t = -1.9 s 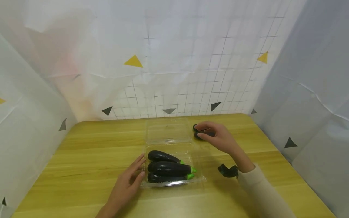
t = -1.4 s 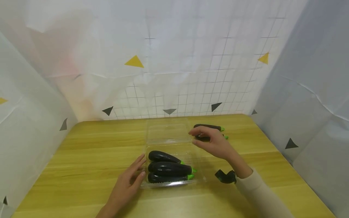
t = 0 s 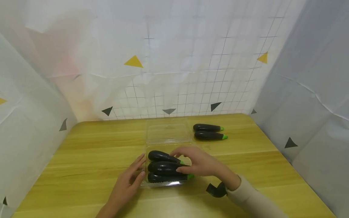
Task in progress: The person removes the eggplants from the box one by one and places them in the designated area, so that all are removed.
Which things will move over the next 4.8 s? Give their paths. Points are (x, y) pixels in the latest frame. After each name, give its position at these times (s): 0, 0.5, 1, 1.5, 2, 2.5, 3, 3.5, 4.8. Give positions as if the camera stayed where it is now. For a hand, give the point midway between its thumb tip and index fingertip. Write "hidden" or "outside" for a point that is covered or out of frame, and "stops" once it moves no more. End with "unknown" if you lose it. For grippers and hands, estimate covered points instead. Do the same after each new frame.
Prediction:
dark purple eggplant: (169, 168) (169, 168) (169, 168) (169, 166) (171, 164) (173, 161) (176, 156) (180, 152) (195, 143)
right hand: (177, 162) (176, 168) (175, 167) (175, 166) (177, 163) (178, 161) (181, 157) (185, 153) (201, 144)

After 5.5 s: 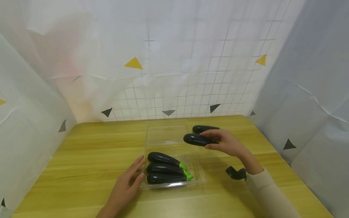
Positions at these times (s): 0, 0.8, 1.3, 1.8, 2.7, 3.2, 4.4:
dark purple eggplant: (201, 140) (207, 139) (208, 140) (209, 142) stops
right hand: (206, 141) (212, 140) (213, 142) (215, 143) (216, 145) (218, 143) (214, 135)

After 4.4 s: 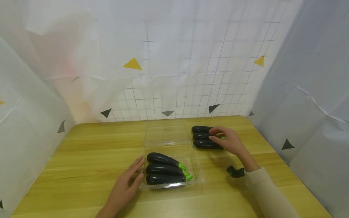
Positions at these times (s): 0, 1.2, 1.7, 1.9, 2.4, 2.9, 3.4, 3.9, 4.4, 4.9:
right hand: (213, 135) (202, 140) (195, 146) (192, 149) (187, 156) (181, 165) (177, 171) (177, 172) (176, 176) (176, 180)

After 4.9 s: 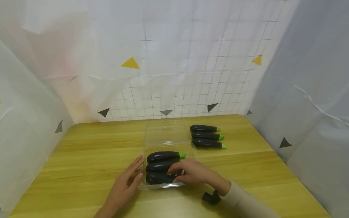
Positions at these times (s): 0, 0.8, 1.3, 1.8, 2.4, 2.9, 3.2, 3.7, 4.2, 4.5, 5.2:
dark purple eggplant: (166, 178) (166, 174) (166, 171) (168, 165) (176, 159) (181, 155) (184, 153) (191, 152) (198, 148) (201, 147) (211, 145)
right hand: (175, 179) (175, 172) (175, 169) (179, 164) (185, 159) (190, 156) (193, 154) (200, 152) (207, 149) (211, 148) (220, 145)

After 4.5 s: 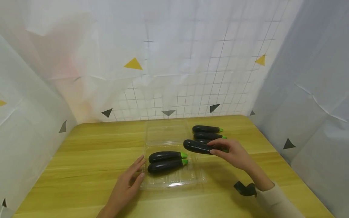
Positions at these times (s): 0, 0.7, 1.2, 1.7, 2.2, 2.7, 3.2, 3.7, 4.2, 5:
dark purple eggplant: (203, 148) (214, 146) (214, 147) (214, 152) stops
right hand: (213, 149) (222, 146) (223, 148) (222, 152) (222, 151) (223, 151) (222, 152) (222, 152) (222, 153) (217, 146)

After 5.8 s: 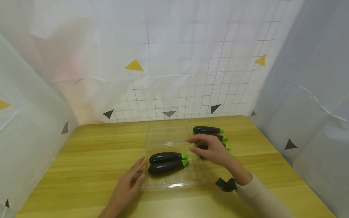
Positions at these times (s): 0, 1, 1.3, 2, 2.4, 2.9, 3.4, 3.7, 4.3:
right hand: (193, 146) (181, 152) (180, 155) (178, 163) (178, 166) (178, 167) (178, 166) (178, 164) (181, 161)

